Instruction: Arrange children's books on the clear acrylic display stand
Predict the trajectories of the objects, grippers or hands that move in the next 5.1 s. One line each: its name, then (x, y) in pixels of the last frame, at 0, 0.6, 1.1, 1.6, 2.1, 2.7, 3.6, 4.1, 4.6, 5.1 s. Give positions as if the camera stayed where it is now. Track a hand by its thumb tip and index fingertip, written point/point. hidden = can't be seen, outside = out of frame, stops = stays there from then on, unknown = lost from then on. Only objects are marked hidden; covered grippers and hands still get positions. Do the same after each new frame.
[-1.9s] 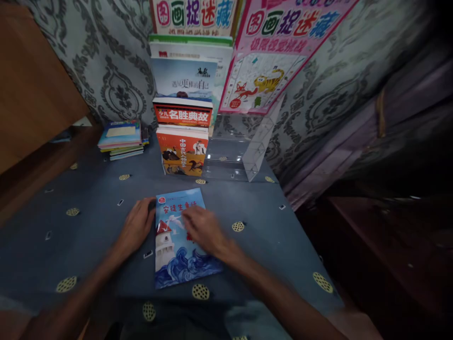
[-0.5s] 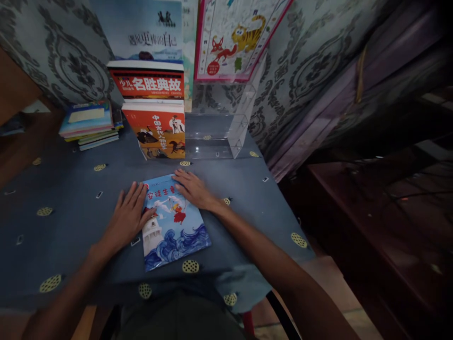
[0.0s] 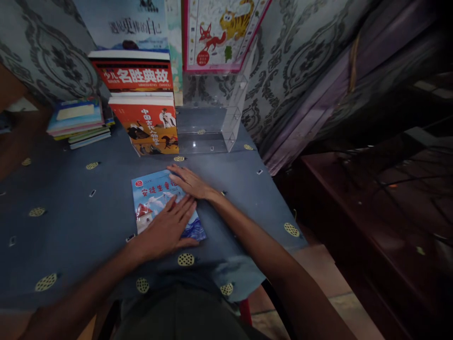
light blue Andersen's fairy tales book: (163, 208) (163, 208) (163, 208) (163, 208) (163, 208) (163, 208) (145, 200) (150, 199) (150, 201) (148, 205)
left hand: (199, 245)/(198, 204) (184, 245)/(204, 232) (172, 235)/(180, 213) (132, 172)/(140, 165) (132, 172)/(141, 166) (127, 173)/(127, 165) (126, 185)/(129, 183) (130, 183)/(142, 178) (123, 179)/(142, 175) (122, 177)/(146, 176)
right hand: (168, 176)/(164, 168) (162, 191)/(159, 179) (154, 190)/(151, 182) (137, 195)/(135, 180) (118, 247)/(115, 220) (153, 217)/(153, 193) (155, 184)/(168, 166) (166, 173)/(164, 173) (171, 172)/(165, 172) (169, 169)/(153, 180)

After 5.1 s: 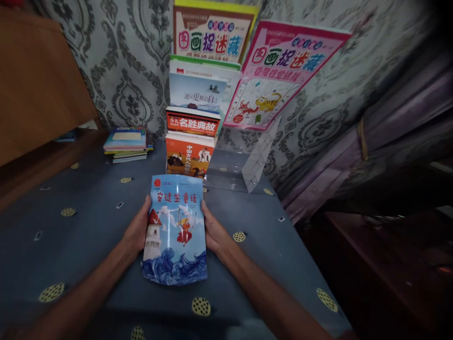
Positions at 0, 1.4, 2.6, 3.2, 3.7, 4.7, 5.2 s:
light blue Andersen's fairy tales book: (176, 228) (173, 227) (175, 219) (173, 227) (173, 221) (170, 215) (166, 238)
left hand: (154, 195)/(173, 199) (158, 203)/(156, 195) (150, 185)/(161, 189) (159, 199)/(158, 191) (198, 282)/(213, 251) (128, 203)/(134, 214) unknown
right hand: (198, 197)/(180, 204) (178, 208)/(185, 193) (193, 215)/(188, 209) (195, 215)/(185, 217) (201, 210)/(184, 218) (200, 207)/(187, 195) (222, 211)/(201, 203)

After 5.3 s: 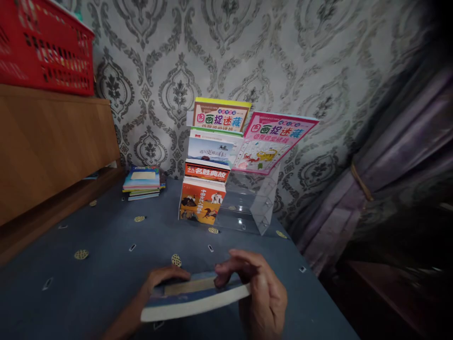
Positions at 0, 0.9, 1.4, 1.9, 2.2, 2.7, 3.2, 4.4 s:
light blue Andersen's fairy tales book: (194, 296) (181, 268) (179, 285) (180, 290) (185, 285) (191, 281) (197, 256) (191, 288)
left hand: (182, 298)/(190, 281) (165, 255)/(159, 251) (143, 267)/(144, 260) (149, 257)/(151, 261) (152, 250)/(151, 251) (189, 259)/(174, 263) (186, 243)/(177, 248) (169, 263)/(168, 252)
right hand: (255, 272)/(228, 254) (212, 281)/(214, 280) (202, 295)/(199, 290) (209, 301)/(203, 281) (215, 284)/(208, 273) (215, 273)/(206, 264) (206, 272)/(201, 257) (211, 264)/(210, 259)

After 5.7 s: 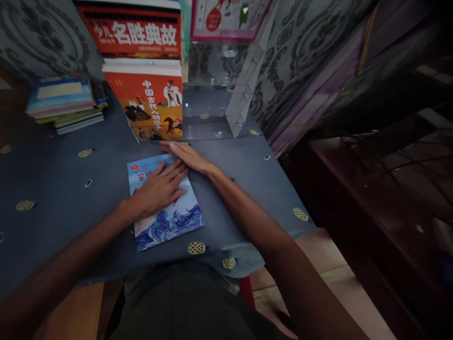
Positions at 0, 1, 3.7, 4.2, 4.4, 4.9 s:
light blue Andersen's fairy tales book: (163, 198) (163, 198) (163, 186) (165, 186) (164, 189) (181, 159)
left hand: (187, 191)/(189, 174) (114, 192)/(138, 187) (105, 154)/(128, 173) (100, 172)/(116, 183) (108, 182)/(112, 190) (141, 178)/(131, 175)
right hand: (168, 143)/(155, 143) (158, 232)/(154, 208) (193, 166)/(180, 147) (192, 182)/(182, 171) (196, 187)/(186, 180) (235, 155)/(220, 172)

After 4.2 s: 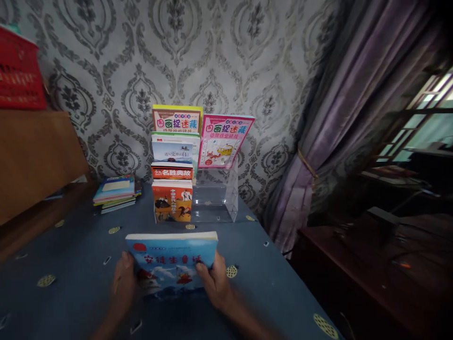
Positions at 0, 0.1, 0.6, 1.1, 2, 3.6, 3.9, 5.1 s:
light blue Andersen's fairy tales book: (173, 266) (173, 270) (193, 242) (243, 123) (233, 129) (221, 141) stops
left hand: (130, 247)/(136, 258) (134, 257)/(133, 265) (164, 253)/(157, 251) (216, 131)/(207, 137) (214, 132)/(210, 136) (215, 116)/(216, 110) (213, 120)/(211, 118) (214, 99)/(210, 110)
right hand: (196, 261)/(190, 252) (199, 267)/(192, 261) (220, 242)/(215, 253) (268, 130)/(258, 127) (251, 132)/(244, 131) (237, 135)/(237, 133) (239, 137)/(241, 132) (231, 147)/(228, 142)

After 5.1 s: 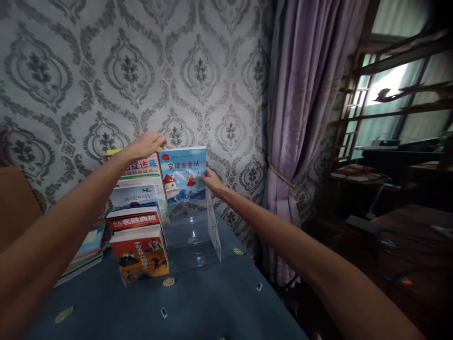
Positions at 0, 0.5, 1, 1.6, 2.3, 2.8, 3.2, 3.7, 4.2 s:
blue book with cream panel on its cover: (86, 243) (86, 243) (86, 243) (86, 243) (63, 247) (78, 240) (69, 247) (54, 278) outside
left hand: (165, 138)/(167, 147) (166, 152)/(168, 153) (161, 157)/(164, 152) (77, 278)/(85, 269) (87, 253)/(80, 241) (83, 249)/(80, 245) (77, 246)/(64, 253) (75, 281)/(67, 279) outside

